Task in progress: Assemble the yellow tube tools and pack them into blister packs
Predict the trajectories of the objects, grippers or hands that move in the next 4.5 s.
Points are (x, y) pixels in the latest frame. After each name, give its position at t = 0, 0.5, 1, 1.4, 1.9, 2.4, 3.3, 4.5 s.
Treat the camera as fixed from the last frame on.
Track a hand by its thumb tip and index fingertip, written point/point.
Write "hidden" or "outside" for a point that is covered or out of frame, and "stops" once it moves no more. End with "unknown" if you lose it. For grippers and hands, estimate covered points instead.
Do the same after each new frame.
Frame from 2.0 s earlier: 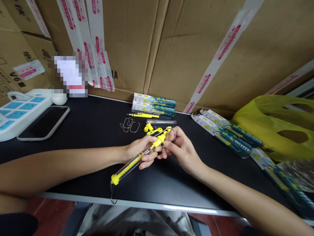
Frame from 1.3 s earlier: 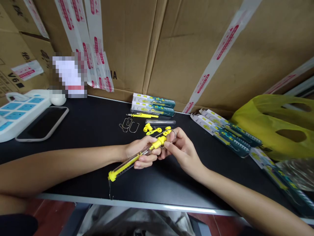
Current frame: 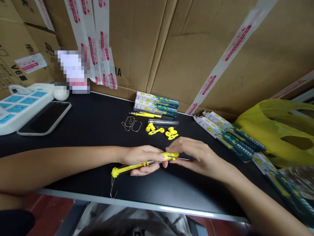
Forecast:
clear tube spring scale with yellow caps and hook: (145, 164) (147, 160) (154, 159) (159, 151) (178, 135) (187, 131) stops
left hand: (167, 158)/(164, 167) (164, 151)/(167, 160) (167, 149)/(165, 148) (169, 150)/(161, 146) (172, 161)/(169, 151) (172, 161)/(161, 154) (172, 159)/(168, 159) (164, 145)/(162, 150)
right hand: (174, 164)/(166, 156) (172, 161)/(165, 144) (172, 142)/(162, 135) (175, 135)/(166, 133) (196, 118)/(185, 118) (207, 113)/(195, 114) (210, 112)/(197, 113) (202, 114)/(193, 116)

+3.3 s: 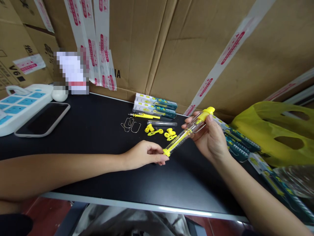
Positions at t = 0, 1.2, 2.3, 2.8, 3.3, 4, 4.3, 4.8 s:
clear tube spring scale with yellow caps and hook: (188, 132) (187, 130) (191, 136) (188, 139) stops
left hand: (172, 160)/(168, 160) (164, 146)/(162, 151) (165, 179)/(157, 178) (165, 181)/(156, 180) (169, 164)/(160, 162) (168, 166)/(162, 164) (168, 162)/(163, 163) (170, 165)/(163, 164)
right hand: (208, 114)/(195, 114) (200, 115)/(191, 118) (204, 115)/(196, 120) (203, 117)/(195, 123) (208, 122)/(194, 124) (197, 122)/(191, 131) (197, 125)/(186, 132) (198, 125)/(186, 133)

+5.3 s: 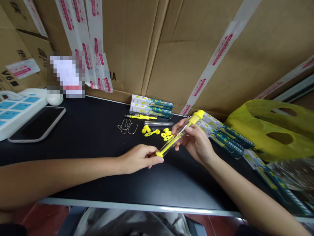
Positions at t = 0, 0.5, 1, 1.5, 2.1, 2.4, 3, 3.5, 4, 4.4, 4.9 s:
clear tube spring scale with yellow caps and hook: (180, 134) (188, 128) (190, 129) (187, 130) (161, 146) (154, 142) (143, 138) (146, 140) (146, 142) (147, 146) (152, 151)
long white and teal product box: (225, 130) (225, 130) (225, 130) (225, 130) (225, 130) (230, 130) (202, 129) (186, 149) (181, 154) (182, 155) (193, 160)
left hand: (165, 161)/(160, 164) (162, 161)/(160, 171) (162, 162)/(159, 175) (162, 164)/(157, 175) (159, 155)/(163, 141) (157, 146)/(159, 139) (156, 141)/(149, 139) (154, 144)/(153, 140) (156, 146)/(152, 145) (162, 159)/(158, 146) (163, 160)/(158, 148)
right hand: (185, 127)/(181, 125) (194, 119)/(188, 116) (195, 120)/(188, 115) (191, 122)/(185, 118) (168, 151)/(157, 133) (206, 110)/(200, 106) (191, 127)/(191, 119) (178, 153)/(171, 140) (175, 160)/(167, 148) (174, 160)/(167, 145) (168, 161)/(169, 157)

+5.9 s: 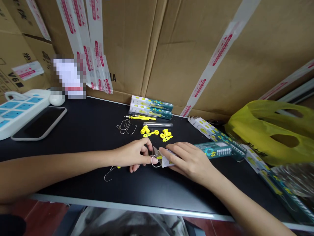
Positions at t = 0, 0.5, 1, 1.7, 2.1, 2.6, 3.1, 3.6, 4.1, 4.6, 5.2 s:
clear tube spring scale with yellow caps and hook: (146, 161) (144, 166) (156, 152) (168, 143) (170, 146) (157, 154) (160, 153) (163, 155) hidden hidden hidden
long white and teal product box: (197, 153) (193, 160) (206, 151) (201, 153) (198, 154) (190, 164) (193, 163) (193, 164) (192, 162) (189, 166) (186, 162)
left hand: (160, 161)/(152, 153) (159, 166)/(159, 150) (156, 151)/(157, 138) (153, 135)/(151, 133) (155, 140)/(151, 138) (159, 156)/(154, 149) (156, 149)/(153, 150) (159, 155)/(155, 157) (157, 153)/(155, 151) (158, 158)/(155, 159) (155, 155)/(152, 157)
right hand: (167, 161)/(161, 150) (164, 166)/(156, 153) (173, 155)/(168, 143) (176, 149)/(169, 138) (174, 151)/(168, 140) (163, 160)/(162, 154) (166, 159)/(166, 151) (166, 160)/(166, 152) (165, 158)/(165, 150) (161, 165)/(159, 156) (160, 164)/(162, 154)

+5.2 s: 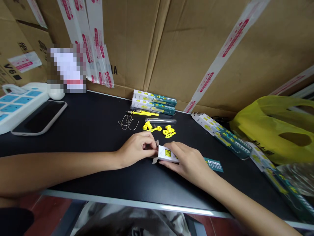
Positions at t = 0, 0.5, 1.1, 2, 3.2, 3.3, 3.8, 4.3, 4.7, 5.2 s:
long white and teal product box: (190, 160) (193, 158) (191, 158) (189, 158) (188, 158) (188, 158) (181, 144) (162, 104) (156, 98) (155, 98)
left hand: (157, 151)/(154, 154) (158, 158)/(163, 137) (156, 153)/(156, 152) (158, 149)/(149, 152) (158, 158)/(151, 154) (158, 157)/(150, 154) (155, 145)/(146, 143) (138, 107)/(133, 101) (134, 106)/(134, 96) (136, 110)/(134, 95)
right hand: (162, 161)/(165, 151) (165, 157)/(167, 148) (164, 159)/(166, 149) (163, 159)/(164, 149) (181, 152)/(183, 141) (198, 147)/(202, 145) (210, 145)/(205, 142) (180, 114)/(184, 111) (174, 106)/(177, 102) (173, 109)/(176, 105)

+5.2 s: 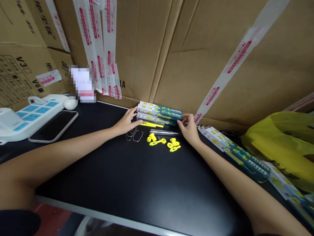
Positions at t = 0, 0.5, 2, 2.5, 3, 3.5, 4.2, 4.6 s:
yellow rod with spring: (149, 125) (149, 125) (145, 123) (162, 170) (159, 162) (159, 162) (154, 152) (154, 153)
left hand: (141, 122)/(140, 107) (138, 116)/(135, 103) (159, 183)/(167, 179) (160, 173)/(158, 166) (157, 161)/(159, 161) (157, 163)/(159, 161) (155, 153)/(158, 152) (155, 154)/(159, 153)
right hand: (178, 121)/(182, 118) (188, 120)/(190, 116) (148, 124)/(147, 122) (160, 171)/(164, 173) (175, 148)/(172, 143) (171, 147)/(168, 144) (173, 152)/(176, 150) (170, 157)/(177, 153)

